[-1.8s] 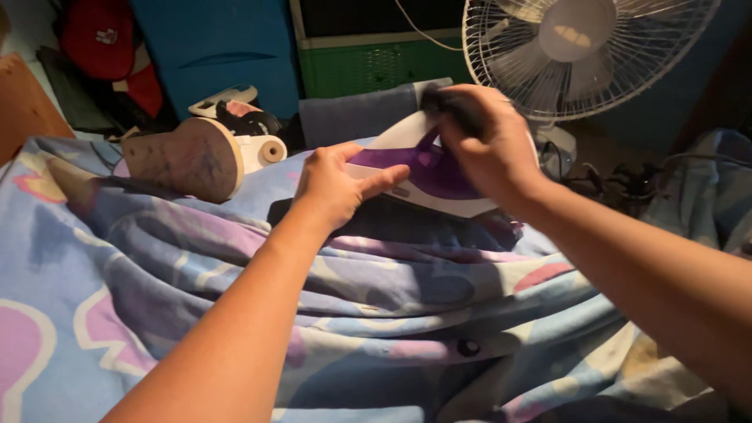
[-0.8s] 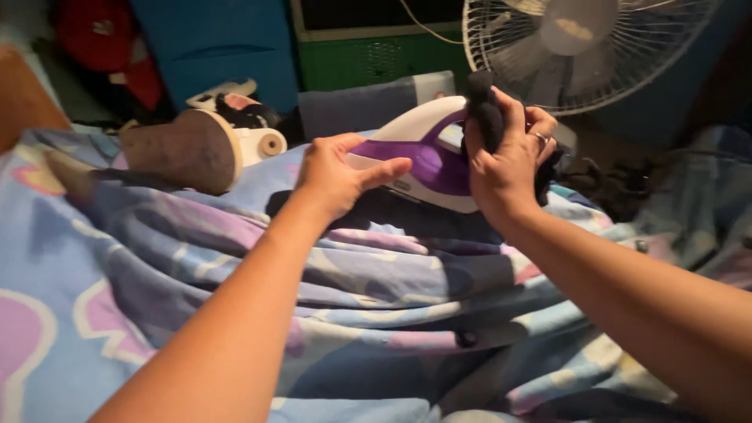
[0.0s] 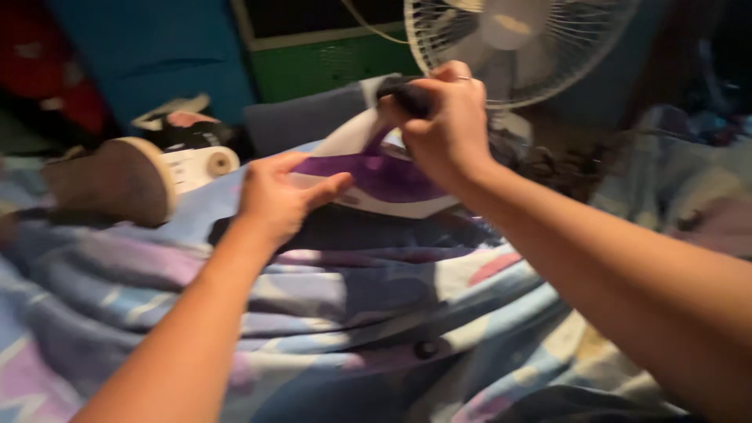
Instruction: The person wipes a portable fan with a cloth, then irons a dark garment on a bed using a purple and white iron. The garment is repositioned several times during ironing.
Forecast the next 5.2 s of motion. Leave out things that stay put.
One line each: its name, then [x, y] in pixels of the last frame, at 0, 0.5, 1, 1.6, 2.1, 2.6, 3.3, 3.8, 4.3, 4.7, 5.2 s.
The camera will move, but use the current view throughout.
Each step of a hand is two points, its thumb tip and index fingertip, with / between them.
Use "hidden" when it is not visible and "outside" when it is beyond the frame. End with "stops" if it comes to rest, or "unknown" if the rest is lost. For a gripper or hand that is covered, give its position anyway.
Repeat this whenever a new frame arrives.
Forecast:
purple and white iron: [385, 167] [395, 167] [399, 166] [447, 147] [405, 163] [402, 169] [416, 164] [410, 157] [398, 159] stops
black cloth: [408, 100] [457, 109] [352, 146] [380, 140] [353, 153] [460, 109] [359, 154] [373, 146] [430, 132] [449, 158] [449, 152]
left hand: [350, 180]/[340, 168] [357, 185]/[337, 171] [352, 187]/[338, 175] [382, 177]/[371, 165] [352, 191]/[339, 181] [371, 189]/[358, 170] [376, 190]/[366, 171] [344, 147]/[333, 169] [346, 141]/[334, 171] [342, 142]/[331, 172] [346, 144]/[331, 182]
right hand: [381, 114]/[393, 103] [430, 107]/[441, 104] [348, 156]/[349, 137] [372, 156]/[373, 134] [351, 157]/[348, 135] [435, 106]/[442, 103] [357, 170]/[369, 153] [382, 170]/[376, 145] [401, 148]/[408, 148] [430, 166]/[444, 156] [416, 155]/[428, 145]

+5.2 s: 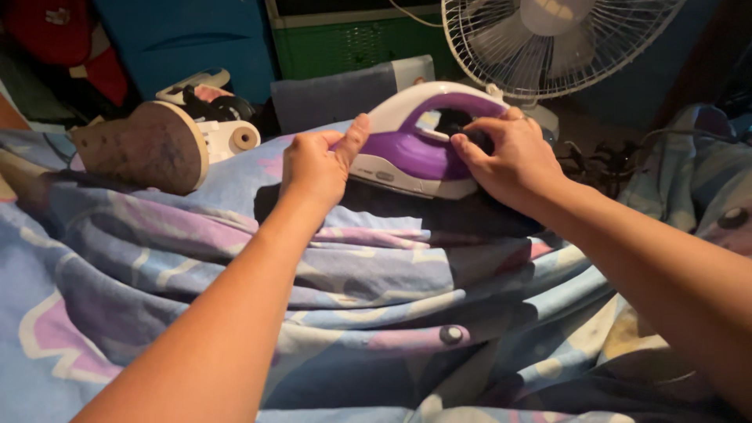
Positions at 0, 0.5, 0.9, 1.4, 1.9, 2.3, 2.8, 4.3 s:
purple and white iron: [423, 143] [412, 137] [403, 132] [437, 121] [422, 131] [424, 139] stops
black cloth: [472, 136] [434, 121] [424, 118] [402, 129] [439, 121] [501, 106] [475, 115] [500, 194]
left hand: [367, 122]/[349, 161] [394, 96]/[363, 128] [378, 90]/[358, 127] [391, 89]/[373, 127] [389, 91]/[377, 126] [392, 95]/[379, 132] [393, 97]/[378, 133] [398, 99]/[380, 134]
right hand: [438, 138]/[450, 128] [409, 129]/[419, 122] [412, 129]/[419, 116] [413, 160]/[407, 148] [441, 148]/[443, 133] [468, 123]/[471, 118] [475, 123]/[480, 116] [438, 148]/[436, 133]

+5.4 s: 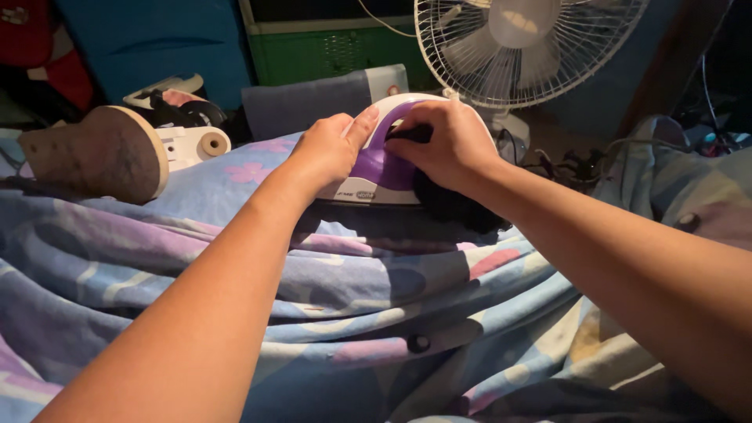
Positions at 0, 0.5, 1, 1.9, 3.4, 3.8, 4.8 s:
purple and white iron: [390, 155] [393, 156] [392, 163] [409, 142] [402, 152] [410, 151] [419, 168]
black cloth: [454, 202] [470, 191] [475, 204] [480, 215] [494, 155] [509, 174] [526, 164]
left hand: [372, 112]/[355, 142] [371, 110]/[356, 142] [370, 114]/[355, 145] [361, 102]/[352, 147] [363, 112]/[352, 143] [374, 110]/[363, 145] [432, 119]/[405, 122]
right hand: [391, 149]/[402, 133] [389, 148]/[392, 141] [391, 155]/[402, 152] [383, 188]/[373, 167] [445, 98]/[446, 94] [487, 127]/[491, 124] [469, 104]/[472, 100]

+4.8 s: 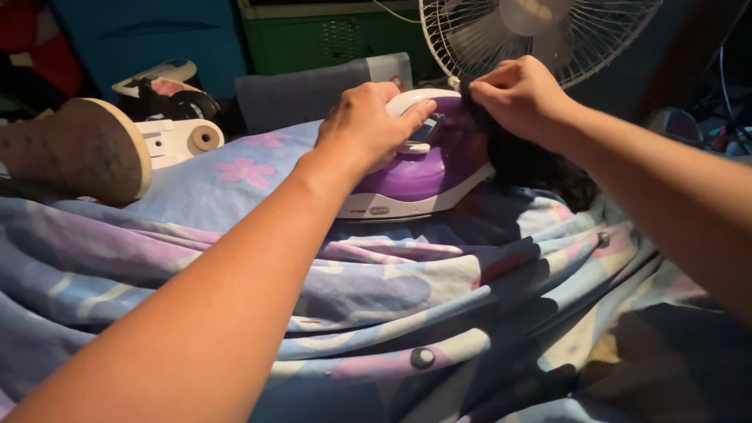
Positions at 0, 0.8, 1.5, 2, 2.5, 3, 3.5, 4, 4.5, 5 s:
purple and white iron: [416, 160] [402, 153] [407, 156] [410, 163] [408, 151] [415, 155] [417, 160] [410, 161] [409, 156] [405, 154]
black cloth: [529, 157] [499, 146] [511, 171] [503, 148] [508, 146] [512, 148] [509, 151] [461, 115] [488, 134] [472, 114]
left hand: [432, 107]/[403, 109] [416, 99]/[389, 107] [423, 110]/[398, 119] [426, 113]/[400, 117] [425, 104]/[400, 110] [429, 105]/[402, 110] [435, 109]/[407, 110] [432, 97]/[399, 109] [424, 98]/[397, 115] [420, 96]/[398, 108]
right hand: [471, 92]/[474, 88] [468, 96]/[465, 98] [495, 127]/[487, 130] [462, 91]/[467, 107] [467, 92]/[469, 105] [468, 96]/[478, 112] [468, 97]/[474, 113] [449, 97]/[452, 91] [481, 138]/[486, 138] [470, 113]/[477, 117]

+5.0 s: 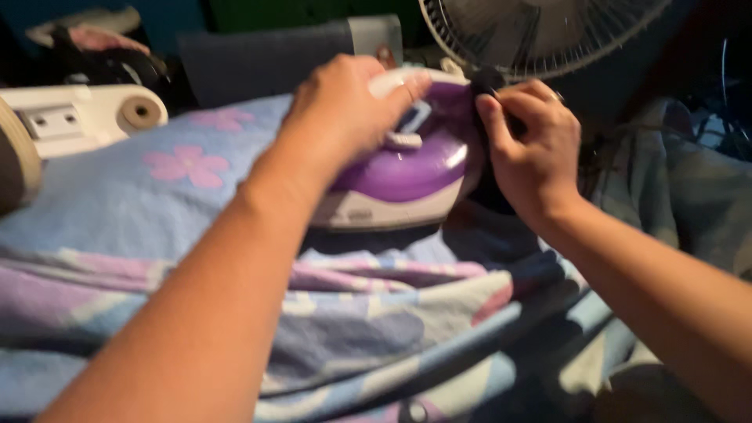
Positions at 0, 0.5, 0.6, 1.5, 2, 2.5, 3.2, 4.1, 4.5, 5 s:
purple and white iron: [402, 155] [406, 147] [407, 152] [397, 158] [403, 164] [403, 160] [408, 155] [405, 151] [405, 148] [401, 140]
black cloth: [489, 106] [529, 165] [524, 158] [503, 166] [497, 144] [502, 136] [501, 145] [508, 167] [514, 165] [491, 169]
left hand: [428, 80]/[395, 92] [423, 71]/[388, 94] [429, 79]/[395, 94] [426, 86]/[391, 106] [431, 84]/[402, 95] [423, 85]/[389, 109] [427, 85]/[401, 93] [423, 80]/[393, 96] [426, 71]/[395, 95] [375, 45]/[372, 101]
right hand: [487, 104]/[495, 109] [522, 113]/[525, 99] [502, 93]/[500, 86] [492, 106]/[493, 121] [486, 80]/[495, 77] [482, 110]/[492, 101] [478, 74]/[488, 82] [498, 110]/[504, 118] [510, 123]/[513, 128] [464, 156]/[462, 143]

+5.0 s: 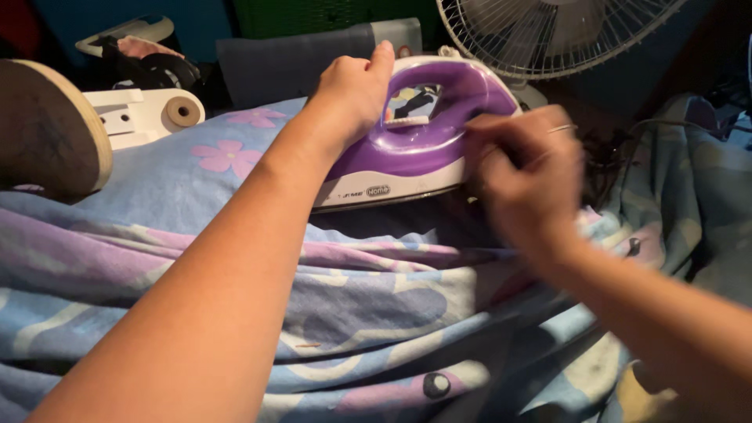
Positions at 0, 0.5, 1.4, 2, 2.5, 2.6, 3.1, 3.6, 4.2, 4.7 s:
purple and white iron: [414, 134] [406, 140] [408, 135] [407, 134] [421, 124] [414, 130] [390, 129] [405, 146] [447, 129] [357, 83]
black cloth: [499, 159] [498, 148] [497, 148] [500, 152] [510, 195] [478, 184] [449, 143] [455, 161] [498, 224] [506, 238]
left hand: [389, 43]/[386, 97] [394, 46]/[389, 96] [411, 58]/[399, 108] [391, 76]/[411, 117] [378, 70]/[411, 105] [378, 71]/[412, 106] [325, 48]/[404, 98] [296, 35]/[414, 101] [357, 55]/[419, 115] [341, 67]/[341, 79]
right hand: [474, 147]/[472, 135] [473, 115]/[476, 108] [499, 89]/[511, 87] [495, 94]/[513, 87] [386, 192]/[383, 172] [423, 178]/[430, 158] [373, 60]/[390, 48] [400, 68]/[408, 60] [355, 209]/[358, 191] [363, 179]/[379, 159]

